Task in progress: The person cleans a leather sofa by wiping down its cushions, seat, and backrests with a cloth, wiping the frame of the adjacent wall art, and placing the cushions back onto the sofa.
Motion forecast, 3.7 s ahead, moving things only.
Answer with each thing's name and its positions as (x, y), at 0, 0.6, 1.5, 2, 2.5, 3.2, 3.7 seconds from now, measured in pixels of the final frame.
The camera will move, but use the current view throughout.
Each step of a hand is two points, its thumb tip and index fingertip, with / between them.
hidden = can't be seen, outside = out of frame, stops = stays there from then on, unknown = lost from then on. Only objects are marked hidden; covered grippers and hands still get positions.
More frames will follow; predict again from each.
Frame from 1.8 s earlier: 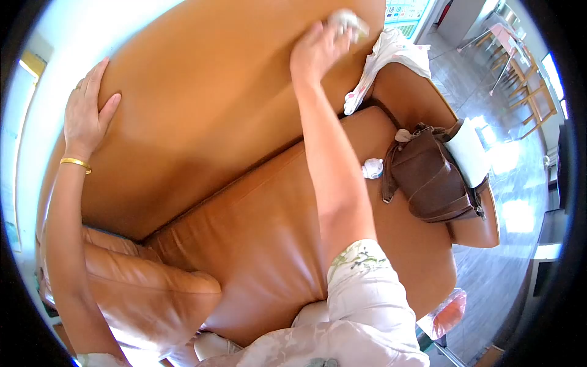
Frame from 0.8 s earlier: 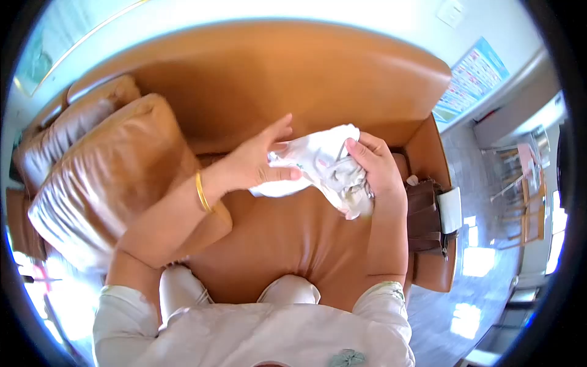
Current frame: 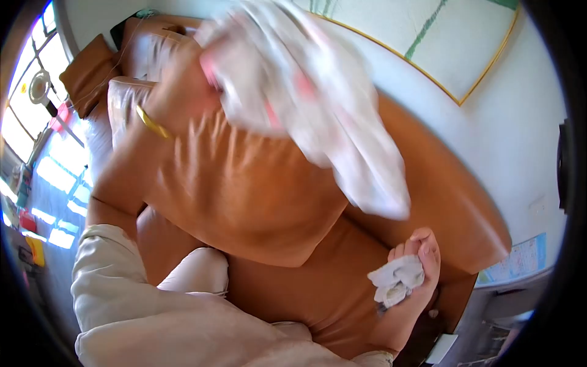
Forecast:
small crumpled white wiping cloth: (397, 279) (425, 273) (449, 274) (505, 267) (487, 261) (475, 292) (442, 300)
white cloth with pink print: (307, 96) (254, 48) hidden hidden hidden hidden hidden
left hand: (228, 68)/(236, 52) (254, 43)/(261, 24) (437, 172)/(458, 165) (436, 174)/(458, 164) (436, 172)/(457, 162) (433, 159)/(455, 157) (435, 156)/(458, 158)
right hand: (429, 249)/(417, 242) (438, 273)/(442, 266) (473, 276)/(469, 272) (507, 239)/(504, 239) (484, 240)/(492, 238) (466, 282)/(475, 279) (430, 283)/(428, 285)

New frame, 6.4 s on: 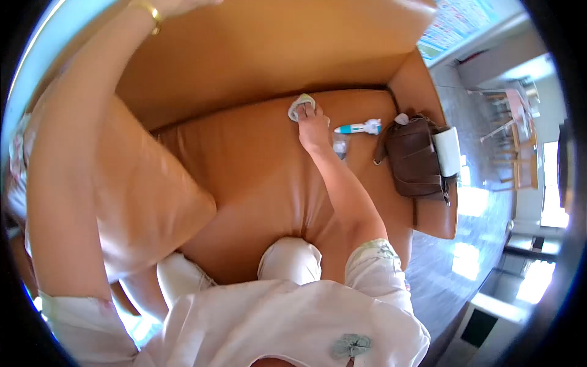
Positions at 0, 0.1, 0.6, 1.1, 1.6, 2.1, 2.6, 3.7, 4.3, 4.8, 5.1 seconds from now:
small crumpled white wiping cloth: hidden (340, 81) (383, 100) (304, 125) (277, 133) (263, 193) hidden (377, 125) (405, 37) outside outside
large tan leather cushion: (133, 193) (133, 193) (133, 193) (133, 193) (116, 189) (122, 142) hidden (297, 73) (263, 74) (239, 65) (223, 64)

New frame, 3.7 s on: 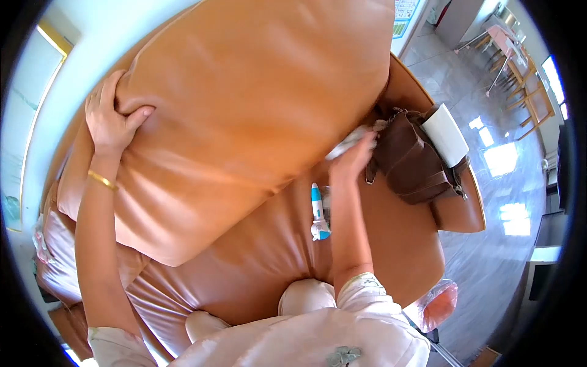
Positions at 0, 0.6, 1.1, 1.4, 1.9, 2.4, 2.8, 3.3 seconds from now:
small crumpled white wiping cloth: (348, 143) (310, 37) (198, 5) (173, 30) (184, 42) (175, 206) (264, 217) (271, 226)
large tan leather cushion: (243, 124) (212, 138) (194, 135) (172, 144) (174, 139) (205, 137) (217, 175) (217, 175)
left hand: (152, 107)/(121, 70) (162, 122)/(125, 83) (112, 230)/(77, 230) (104, 213)/(90, 219) (96, 213)/(86, 217) (109, 200)/(78, 195) (175, 289)/(155, 279) (176, 294)/(159, 286)
right hand: (371, 134)/(358, 125) (277, 65)/(287, 37) (187, 48)/(189, 8) (163, 54)/(189, 34) (163, 51)/(183, 36) (175, 221)/(163, 207) (259, 226)/(262, 206) (263, 226)/(271, 209)

